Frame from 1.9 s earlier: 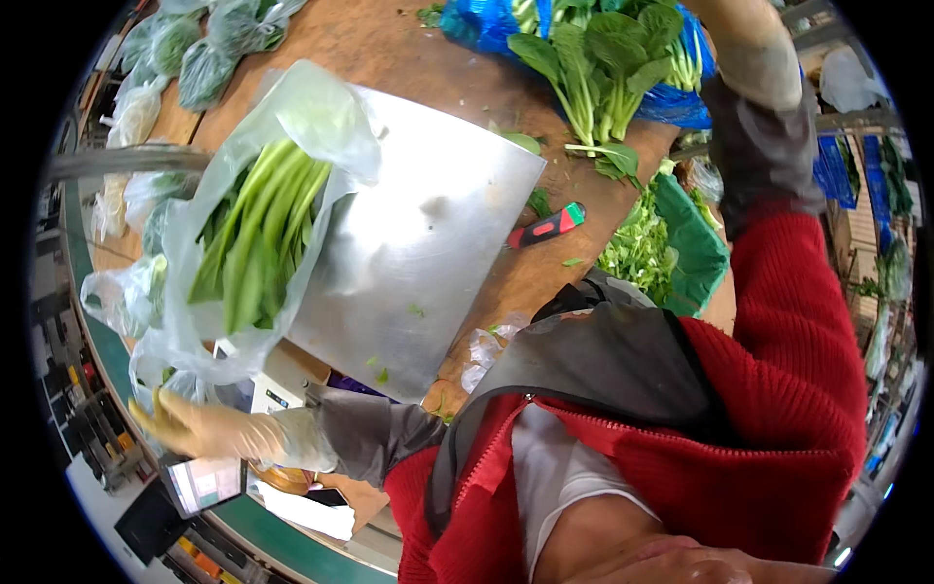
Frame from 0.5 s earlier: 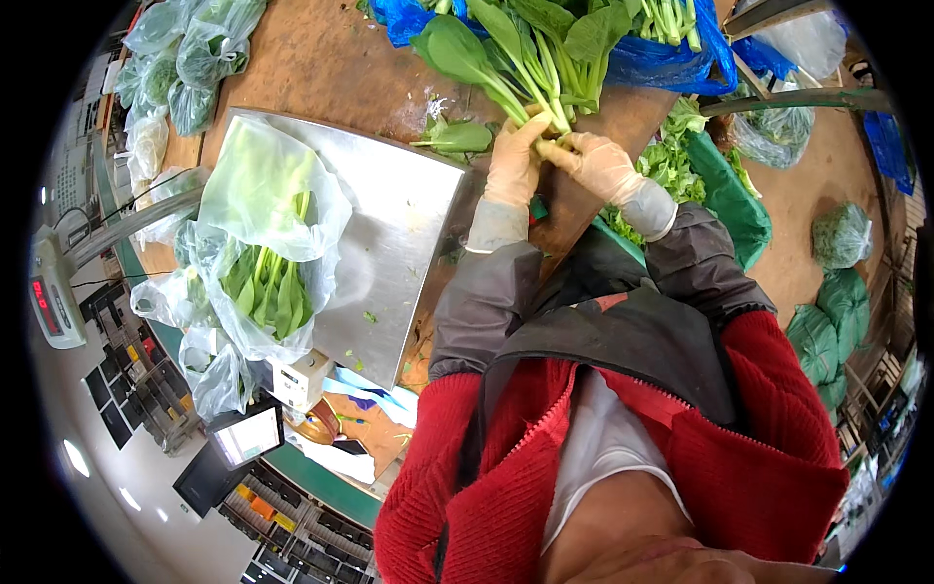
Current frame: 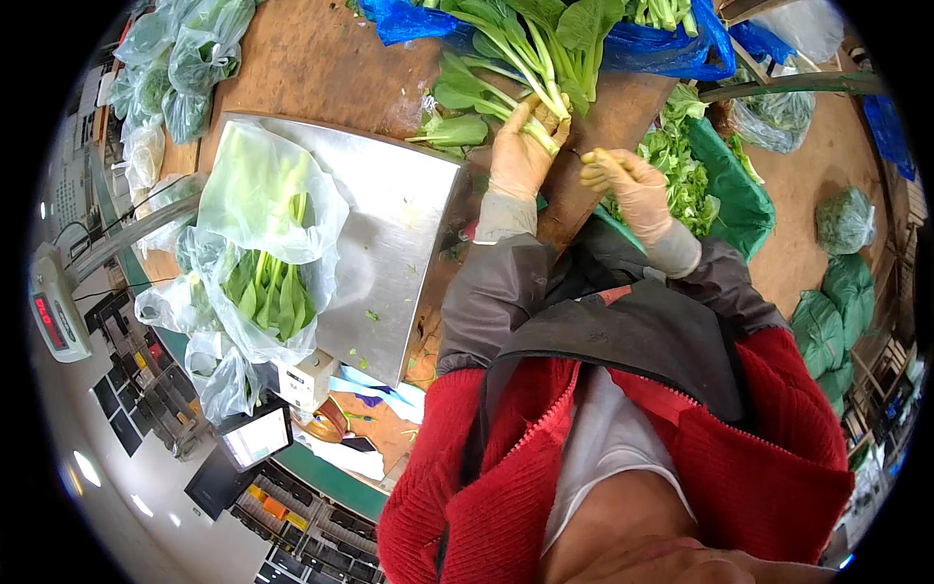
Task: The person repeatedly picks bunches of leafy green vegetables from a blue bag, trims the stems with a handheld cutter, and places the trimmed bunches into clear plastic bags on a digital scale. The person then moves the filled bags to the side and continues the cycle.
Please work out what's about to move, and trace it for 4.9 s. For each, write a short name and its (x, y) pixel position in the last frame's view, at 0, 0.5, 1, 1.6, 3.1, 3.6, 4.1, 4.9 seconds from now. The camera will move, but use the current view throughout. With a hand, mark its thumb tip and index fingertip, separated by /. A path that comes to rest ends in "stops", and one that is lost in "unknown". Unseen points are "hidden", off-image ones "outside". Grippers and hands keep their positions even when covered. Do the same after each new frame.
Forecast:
bunch of leafy greens: (511, 70) (506, 60) (478, 63) (511, 52) (521, 80) (518, 98) (507, 90) (641, 67)
left hand: (520, 102)/(544, 91) (510, 94)/(529, 79) (534, 97)/(527, 76) (549, 105)/(563, 83) (546, 135)/(556, 108) (553, 147)/(562, 117) (536, 133)/(575, 116) (623, 178)/(574, 105)
right hand: (597, 155)/(587, 154) (554, 120)/(562, 106) (640, 163)/(646, 134) (569, 139)/(577, 90) (588, 115)/(593, 97) (602, 131)/(612, 113) (569, 214)/(560, 201) (625, 135)/(590, 106)

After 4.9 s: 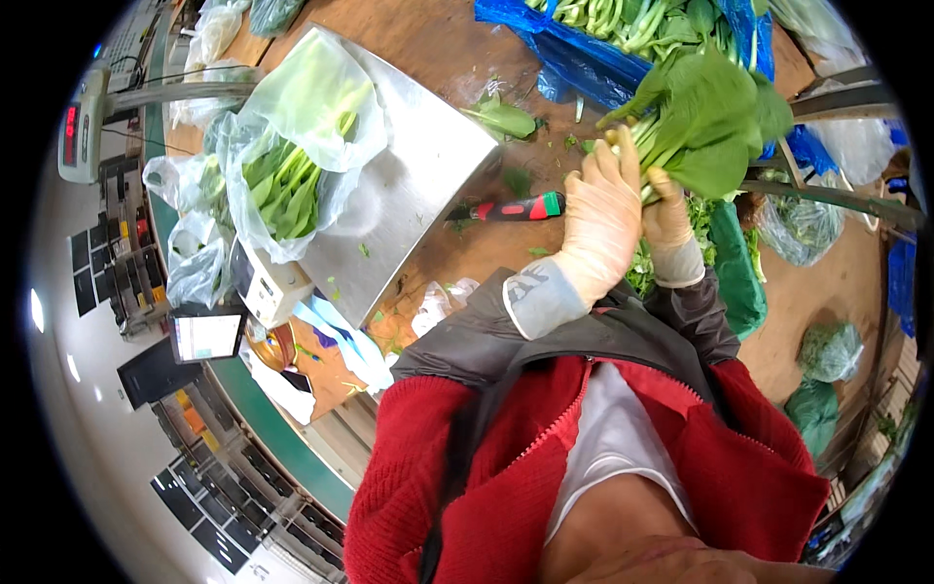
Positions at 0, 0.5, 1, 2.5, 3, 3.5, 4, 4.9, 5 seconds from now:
clear plastic bag of greens: (302, 146) (302, 146) (302, 146) (302, 146) (302, 146) (302, 146) (306, 139) (280, 148) (280, 146)
bunch of leafy greens: (689, 124) (689, 125) (641, 107) (654, 107) (667, 116) (749, 114) (390, 41) (264, 149) (271, 149)
single long-stemmed green leaf: hidden hidden hidden (552, 64) (521, 79) (617, 124) (617, 155) (614, 210) (614, 210)
left hand: (638, 212)/(619, 131) (612, 137)/(614, 117) (579, 189)/(531, 144) (579, 157)/(576, 140) (550, 164)/(569, 143) (568, 172)/(567, 155) (232, 223)/(224, 225) (186, 204)/(187, 197) (183, 206)/(184, 201)
right hand: (653, 173)/(632, 140) (707, 178)/(638, 127) (679, 176)/(589, 117) (649, 138)/(607, 118) (691, 135)/(621, 96) (763, 142)/(700, 83) (355, 116)/(356, 71) (271, 107)/(243, 115) (283, 107)/(260, 113)

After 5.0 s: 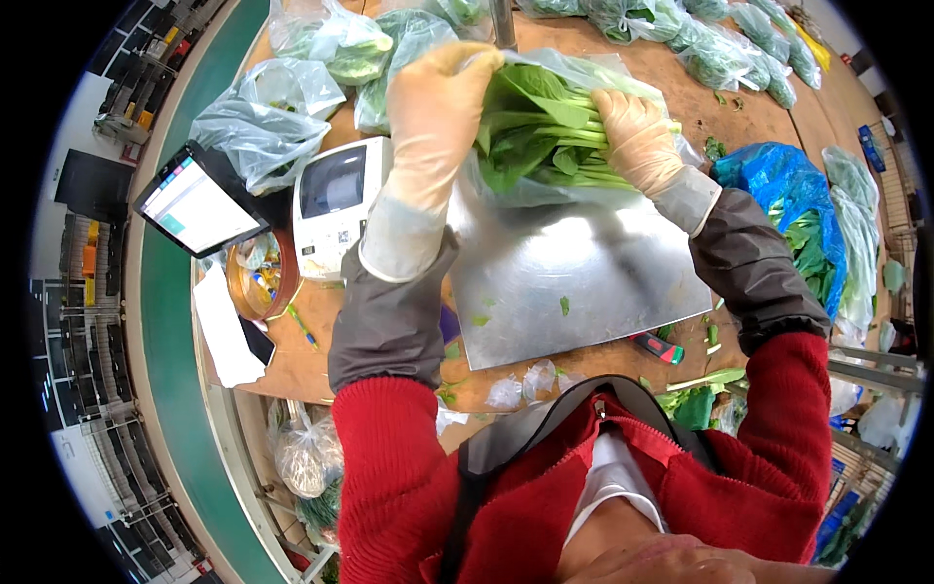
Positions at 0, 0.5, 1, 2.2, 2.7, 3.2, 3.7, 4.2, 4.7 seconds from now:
clear plastic bag of greens: (562, 131) (564, 131) (565, 130) (573, 126) (595, 145) (573, 75) (555, 94) (553, 122) (553, 122)
bunch of leafy greens: (555, 124) (597, 127) (609, 125) (625, 128) (620, 146) (607, 71) hidden hidden hidden
large blue bag of greens: (788, 219) (788, 219) (788, 219) (788, 219) (788, 219) (788, 219) (788, 219) (796, 269) (781, 270)
left hand: (497, 61)/(490, 55) (644, 132)/(627, 83) (616, 150)/(626, 120) (640, 127)/(643, 94) (548, 147)/(520, 81) outside outside (712, 145)/(697, 79) (783, 355)/(798, 338)
right hand: (616, 118)/(603, 96) (653, 127)/(658, 70) (703, 101)/(686, 93) (696, 93)/(696, 98) (730, 140)/(717, 123) outside (655, 34)/(654, 18) (802, 339)/(812, 335) (808, 371)/(807, 375)

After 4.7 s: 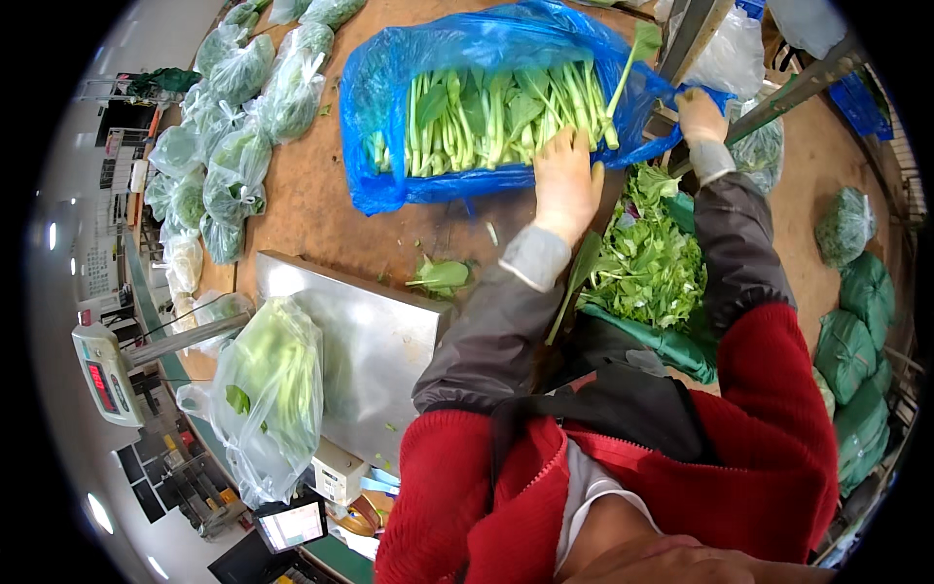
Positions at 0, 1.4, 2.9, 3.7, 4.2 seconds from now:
bunch of leafy greens: hidden (548, 118) (528, 184) (445, 265) (485, 252)
large blue bag of greens: (504, 105) (479, 120) (514, 201) stops
left hand: (594, 166)/(580, 132) (603, 134)/(581, 143) (587, 276)/(522, 225) (418, 292)/(473, 232) (450, 277)/(501, 204)
right hand: (671, 93)/(681, 91) (608, 138)/(601, 131) (555, 236)/(540, 211) (543, 249)/(529, 247) (613, 207)/(603, 218)

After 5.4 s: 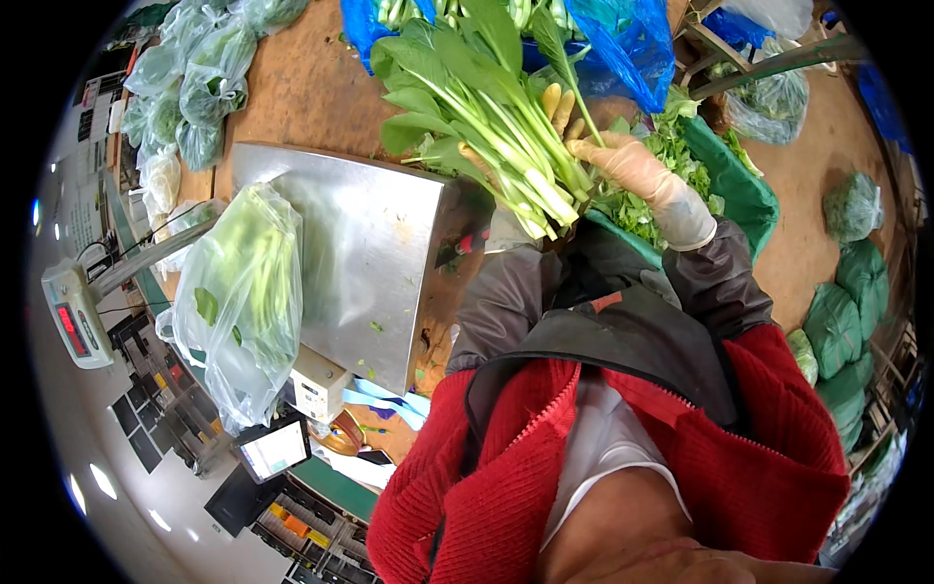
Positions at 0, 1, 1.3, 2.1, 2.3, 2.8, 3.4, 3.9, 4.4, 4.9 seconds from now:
bunch of leafy greens: (489, 124) (502, 92) (508, 94) (515, 86) (511, 90) (526, 97) (518, 101) (520, 98) (526, 106) (532, 106)
left hand: (461, 149)/(510, 88) (495, 108)/(532, 86) (492, 109)/(527, 85) (540, 126)/(539, 101) (557, 126)/(539, 97) (552, 127)/(539, 99) (543, 135)/(538, 108) (524, 156)/(517, 131) (501, 183)/(475, 137) (484, 174)/(481, 146)
right hand: (572, 149)/(575, 158) (588, 129)/(584, 130) (611, 122)/(599, 121) (564, 131)/(569, 102) (569, 125)/(585, 86) (615, 117)/(617, 117) (513, 76)/(527, 64) (714, 178)/(722, 157) (619, 160)/(618, 144) (615, 166)/(614, 148)

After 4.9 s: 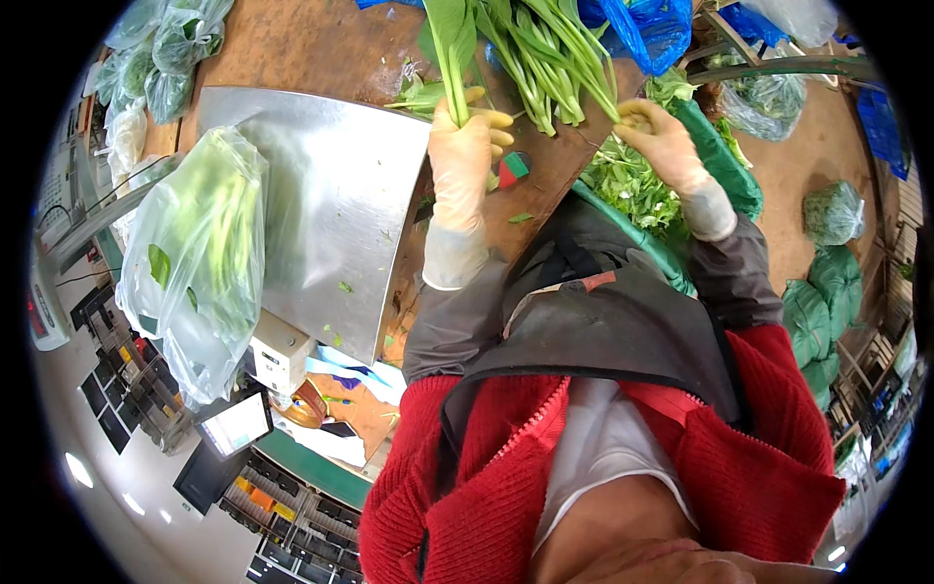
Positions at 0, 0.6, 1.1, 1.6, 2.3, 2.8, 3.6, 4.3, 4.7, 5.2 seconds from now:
clear plastic bag of greens: (197, 260) (197, 260) (197, 260) (197, 260) (197, 260) (197, 260) (197, 260) (208, 282) (203, 288) (194, 316)
bunch of leafy greens: (537, 58) (521, 44) (522, 47) (503, 31) (518, 35) (449, 45) (423, 28) (112, 268) (135, 193) (207, 238)
left hand: (478, 124)/(476, 95) (565, 91)/(527, 63) (527, 103)/(540, 81) (549, 114)/(553, 83) (527, 123)/(517, 83) (558, 118)/(532, 58) (293, 229)/(256, 203) (175, 388)/(178, 372) (197, 396)/(170, 373) (194, 427)/(164, 400)
right hand: (617, 131)/(617, 113) (574, 129)/(578, 98) (603, 97)/(592, 80) (578, 118)/(563, 90) (542, 122)/(526, 106) (553, 165)/(569, 75) (418, 58)/(390, 32) (128, 330)/(115, 305) (113, 262)/(117, 241) (204, 222)/(171, 241)

